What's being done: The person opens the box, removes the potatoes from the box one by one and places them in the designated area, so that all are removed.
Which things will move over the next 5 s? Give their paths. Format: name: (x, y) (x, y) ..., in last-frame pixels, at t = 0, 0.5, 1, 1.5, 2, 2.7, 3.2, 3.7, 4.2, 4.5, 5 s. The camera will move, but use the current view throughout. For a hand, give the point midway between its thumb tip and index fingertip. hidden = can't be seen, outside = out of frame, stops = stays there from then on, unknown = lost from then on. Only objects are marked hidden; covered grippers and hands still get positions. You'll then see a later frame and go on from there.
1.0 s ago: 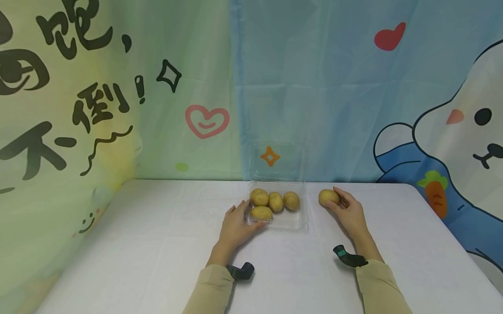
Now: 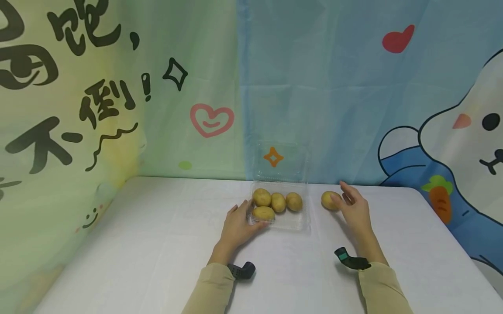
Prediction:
right hand: (339, 186) (330, 180) (313, 184) (300, 194) (294, 199) (295, 200) (295, 201) (295, 202) (295, 201) (293, 203) (295, 197)

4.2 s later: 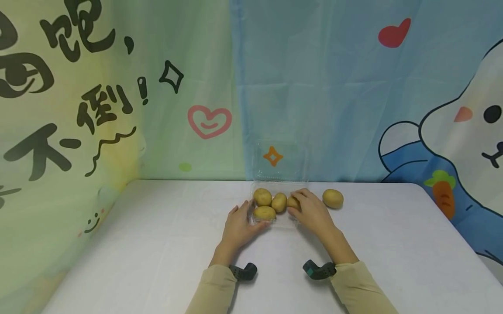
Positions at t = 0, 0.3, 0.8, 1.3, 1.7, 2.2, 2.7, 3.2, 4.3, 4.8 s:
round brownish-yellow potato: (293, 203) (293, 205) (292, 205) (293, 206) (292, 207) (292, 206) (287, 200) (282, 199) (277, 201) (278, 202)
right hand: (295, 200) (294, 202) (296, 197) (295, 204) (294, 205) (291, 205) (289, 196) (283, 196) stops

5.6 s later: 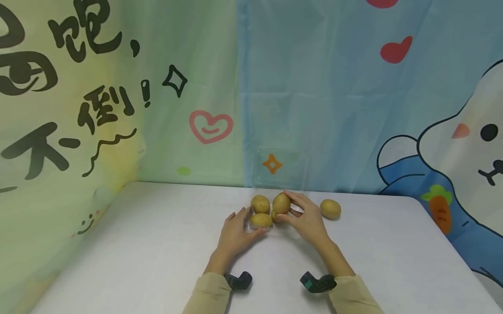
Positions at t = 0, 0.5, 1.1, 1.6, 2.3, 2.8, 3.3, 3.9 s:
round brownish-yellow potato: (281, 204) (302, 197) (328, 196) (338, 198) (352, 202) (357, 203) (357, 206) (357, 208)
right hand: (286, 202) (307, 196) (333, 194) (341, 196) (353, 200) (360, 201) stops

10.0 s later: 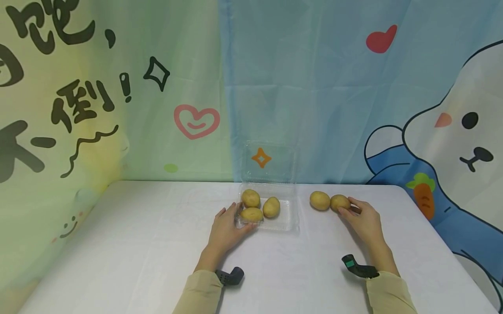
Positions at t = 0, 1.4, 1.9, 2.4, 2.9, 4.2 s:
right hand: (348, 201) (345, 182) (332, 181) (314, 184) (303, 183) (276, 199)

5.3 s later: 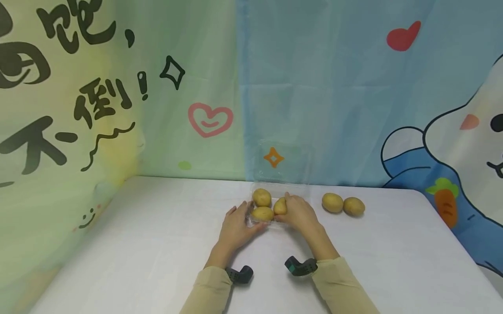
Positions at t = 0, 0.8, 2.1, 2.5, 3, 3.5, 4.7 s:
egg-shaped yellow potato: (281, 207) (280, 207) (279, 203) (280, 200) (282, 197) (294, 194) (333, 194)
right hand: (286, 204) (284, 205) (283, 201) (283, 198) (285, 195) (296, 192) (335, 191)

